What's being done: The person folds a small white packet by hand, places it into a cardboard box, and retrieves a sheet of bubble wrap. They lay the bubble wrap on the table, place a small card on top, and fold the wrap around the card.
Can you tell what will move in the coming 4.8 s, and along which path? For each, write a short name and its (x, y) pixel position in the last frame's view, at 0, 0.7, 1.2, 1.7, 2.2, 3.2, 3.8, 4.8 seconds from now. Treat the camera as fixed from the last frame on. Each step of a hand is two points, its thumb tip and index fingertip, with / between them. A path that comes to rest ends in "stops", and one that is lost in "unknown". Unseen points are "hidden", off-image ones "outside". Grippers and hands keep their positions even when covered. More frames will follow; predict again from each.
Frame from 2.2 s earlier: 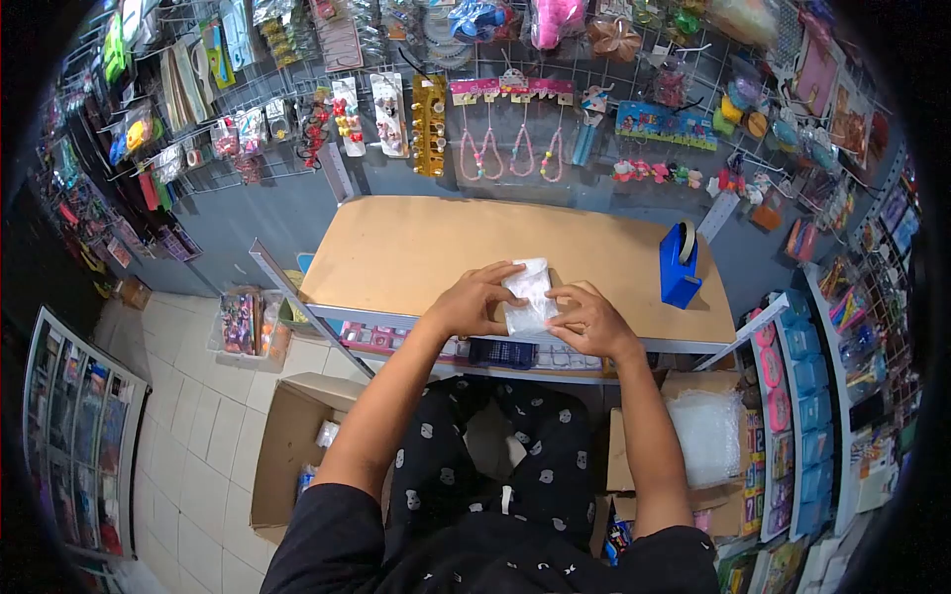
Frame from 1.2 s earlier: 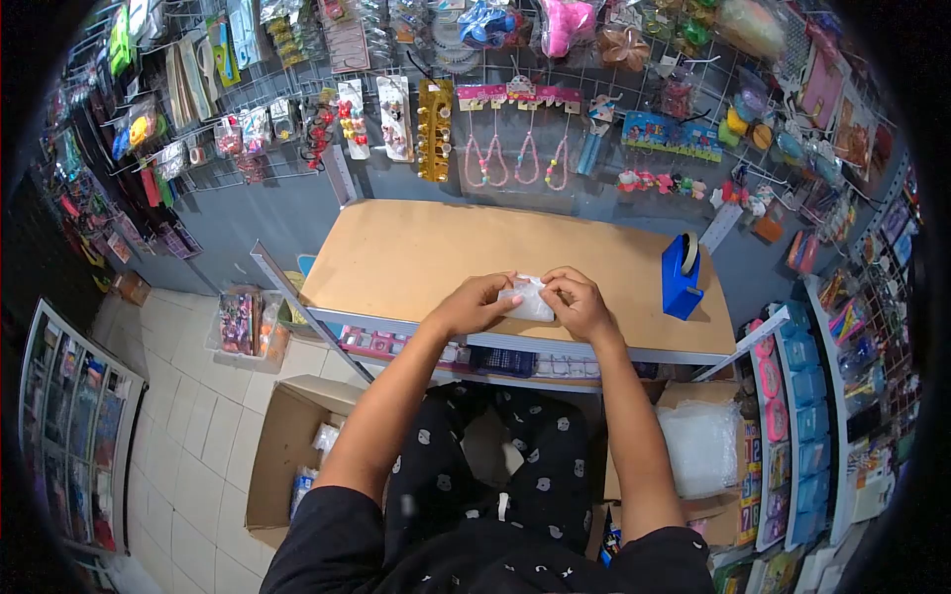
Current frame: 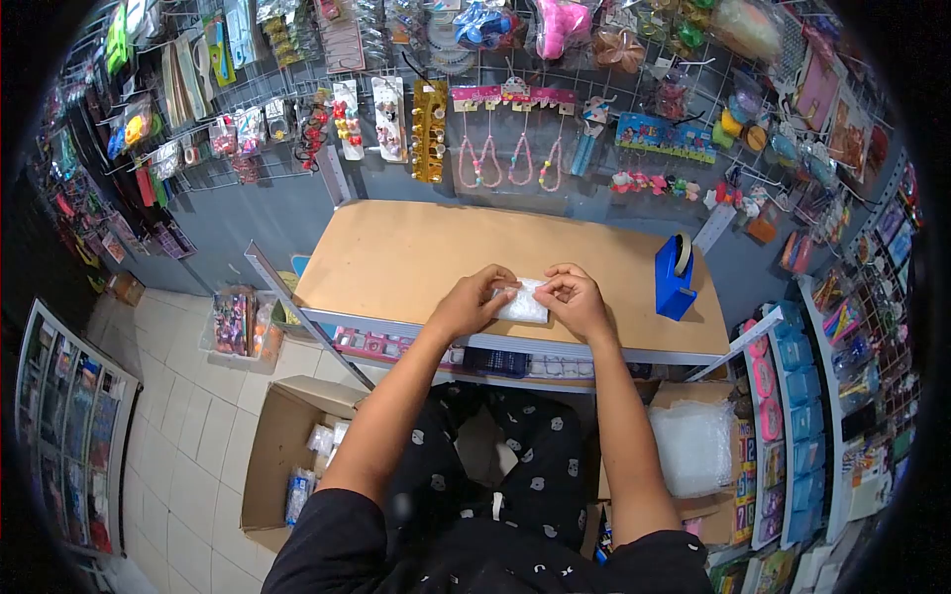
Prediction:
right hand: (537, 296)/(542, 293) (540, 298)/(539, 295) (541, 297)/(541, 294) (698, 281)/(697, 281) (685, 282)/(681, 290) (686, 295)/(682, 300) (699, 292)/(689, 298) (671, 315)/(672, 308)

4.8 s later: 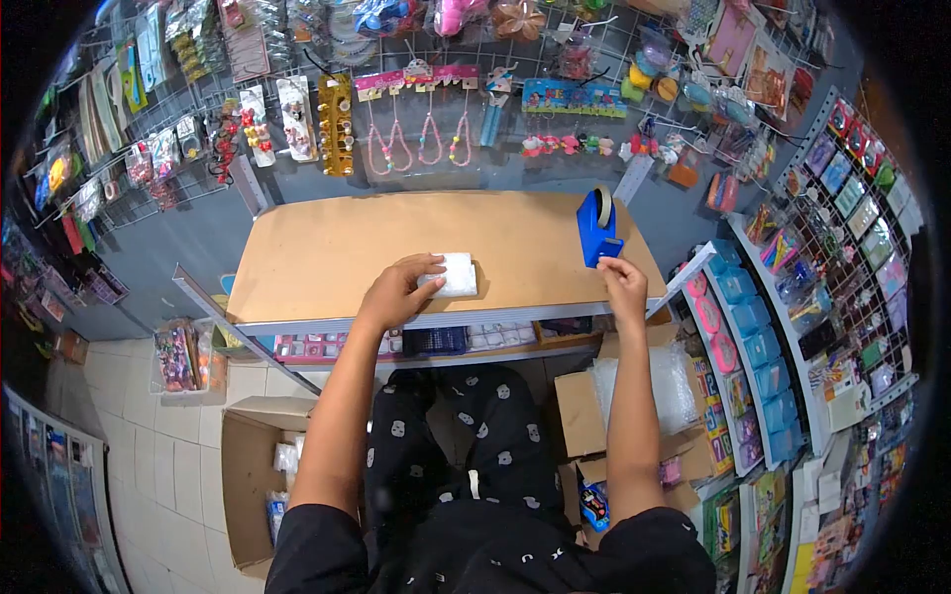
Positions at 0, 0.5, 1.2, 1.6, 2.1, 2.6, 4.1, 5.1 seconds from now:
piece of clear tape: (603, 258) (501, 259) (463, 262) (454, 266) (447, 266) (451, 269) (458, 261) (444, 265)
right hand: (600, 266)/(601, 259) (494, 269)/(497, 257) (467, 272)/(481, 235) (462, 273)/(469, 232) (460, 277)/(465, 237) (458, 277)/(463, 236) (469, 259)/(463, 260) (453, 274)/(463, 262)

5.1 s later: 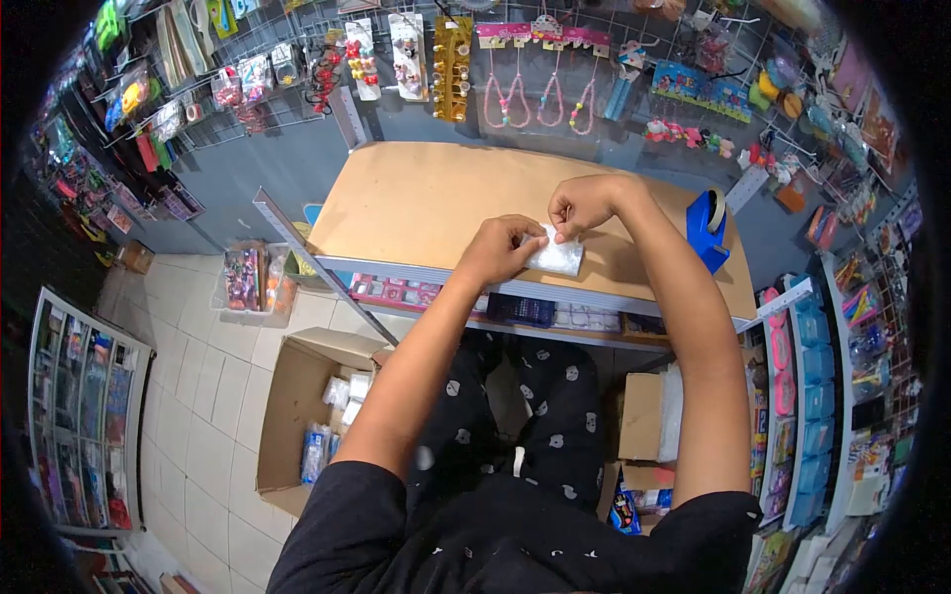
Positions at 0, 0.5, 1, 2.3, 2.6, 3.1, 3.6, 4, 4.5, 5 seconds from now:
piece of clear tape: (551, 235) (549, 235) (553, 226) (558, 234) (571, 233) hidden hidden hidden hidden hidden
left hand: (543, 242)/(540, 237) (544, 242)/(541, 236) (543, 242)/(540, 235) (546, 243)/(541, 239) (547, 244)/(541, 238) (545, 242)/(541, 234) (544, 241)/(541, 229) outside/(682, 579) outside outside
right hand: (560, 246)/(571, 235) (562, 249)/(568, 237) (560, 228)/(567, 212) (564, 237)/(569, 231) (572, 228)/(579, 232) (556, 275)/(561, 238) stops

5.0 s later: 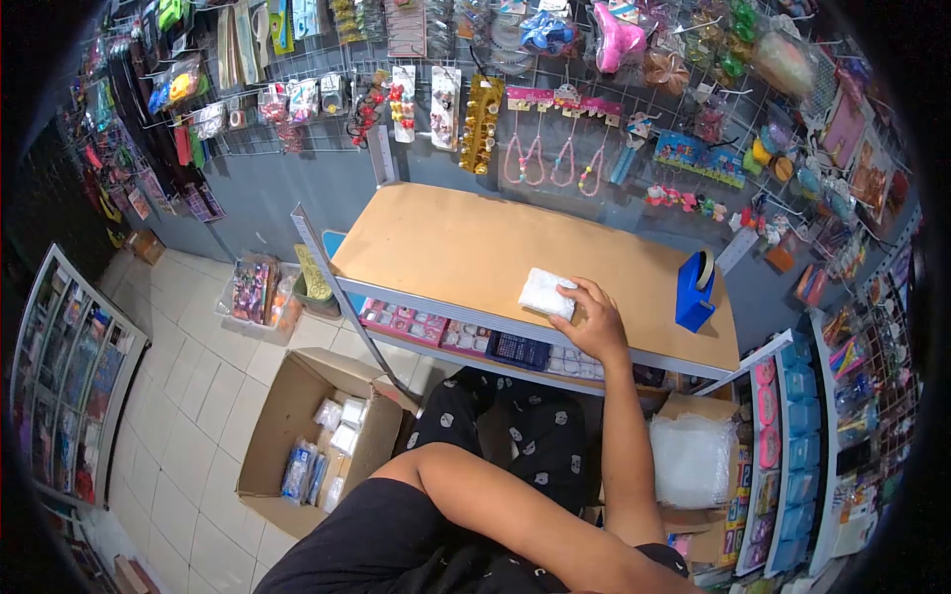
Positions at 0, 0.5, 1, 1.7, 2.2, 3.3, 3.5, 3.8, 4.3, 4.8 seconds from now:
small white wrapped packet: (548, 293) (548, 293) (548, 293) (538, 284) (562, 291) (435, 340) (343, 398) (323, 452) (345, 460) hidden
left hand: outside outside outside (621, 314)/(617, 310) (528, 264)/(531, 257) (418, 339)/(420, 339) (332, 395)/(334, 406) (309, 452)/(317, 463) (336, 458)/(335, 466) (352, 456)/(354, 456)

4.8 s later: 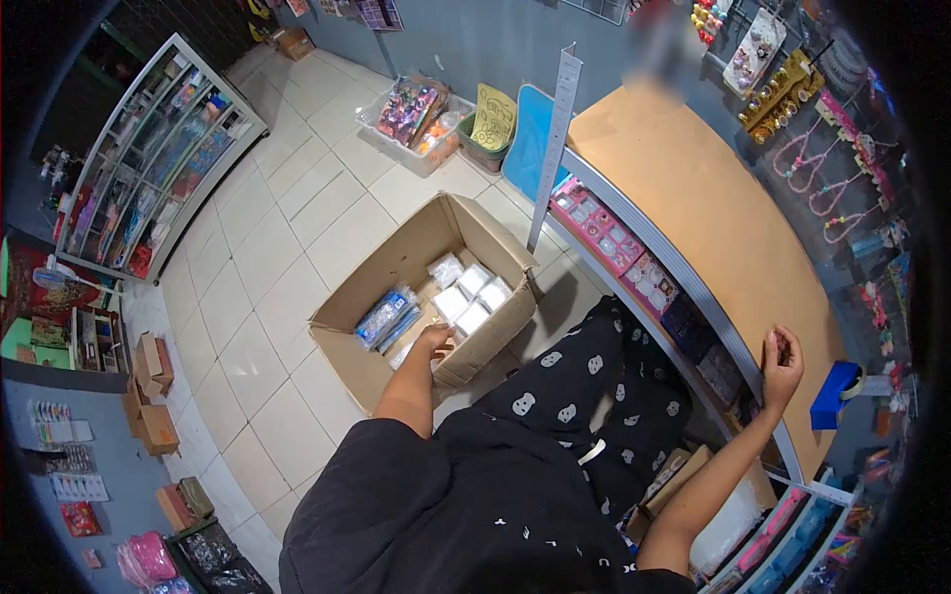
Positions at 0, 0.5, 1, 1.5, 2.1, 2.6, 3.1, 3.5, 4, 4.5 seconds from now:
left hand: (455, 330)/(454, 328) (455, 309)/(452, 304) (677, 271)/(684, 254) (757, 308)/(760, 270) (760, 308)/(762, 266) (758, 305)/(759, 267) stops
right hand: (772, 334)/(775, 329) (769, 335)/(773, 330) (763, 334)/(771, 322) (770, 329)/(786, 312) (774, 337)/(783, 325) (772, 342)/(784, 328) (766, 380)/(777, 369) (736, 404)/(768, 388) (732, 486)/(752, 491) (701, 496)/(713, 509)

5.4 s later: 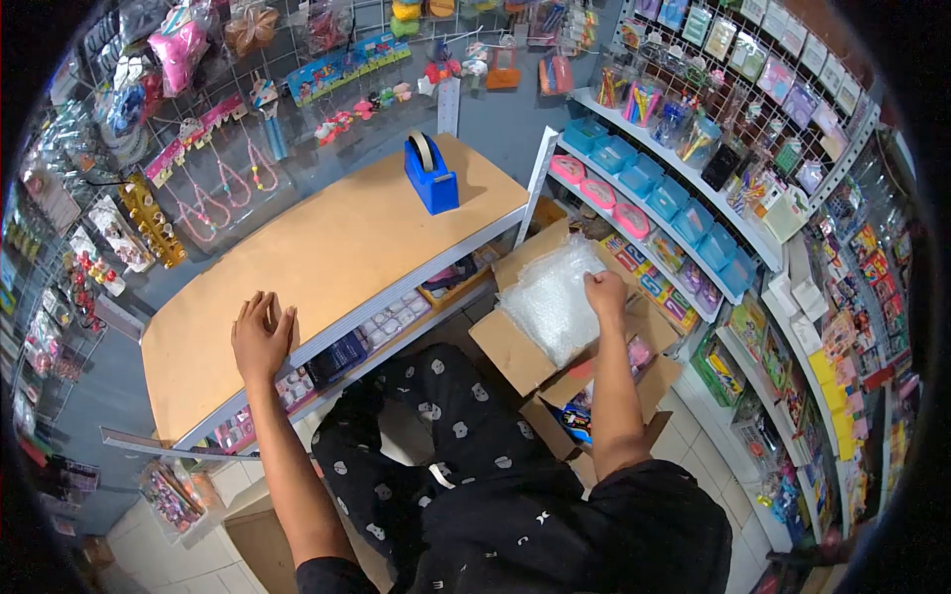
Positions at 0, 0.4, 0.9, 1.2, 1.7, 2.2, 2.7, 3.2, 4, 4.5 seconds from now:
bubble wrap sheet: (557, 297) (550, 296) (383, 267) (339, 274) (312, 281) (303, 288) stops
left hand: (289, 310)/(269, 296) (285, 316)/(269, 298) (283, 320)/(266, 300) (272, 311)/(255, 297) (279, 330)/(252, 303) (268, 324)/(246, 303) (260, 319)/(242, 304) (263, 320)/(240, 297) (257, 318)/(242, 307) (260, 328)/(244, 306)
right hand: (585, 275)/(591, 284) (583, 257)/(588, 263) (356, 279)/(358, 252) (313, 302)/(316, 272) (341, 231)/(347, 215) (345, 249)/(348, 227) (349, 248)/(350, 228) (350, 249)/(351, 228) (346, 247)/(350, 230) (346, 249)/(353, 239)

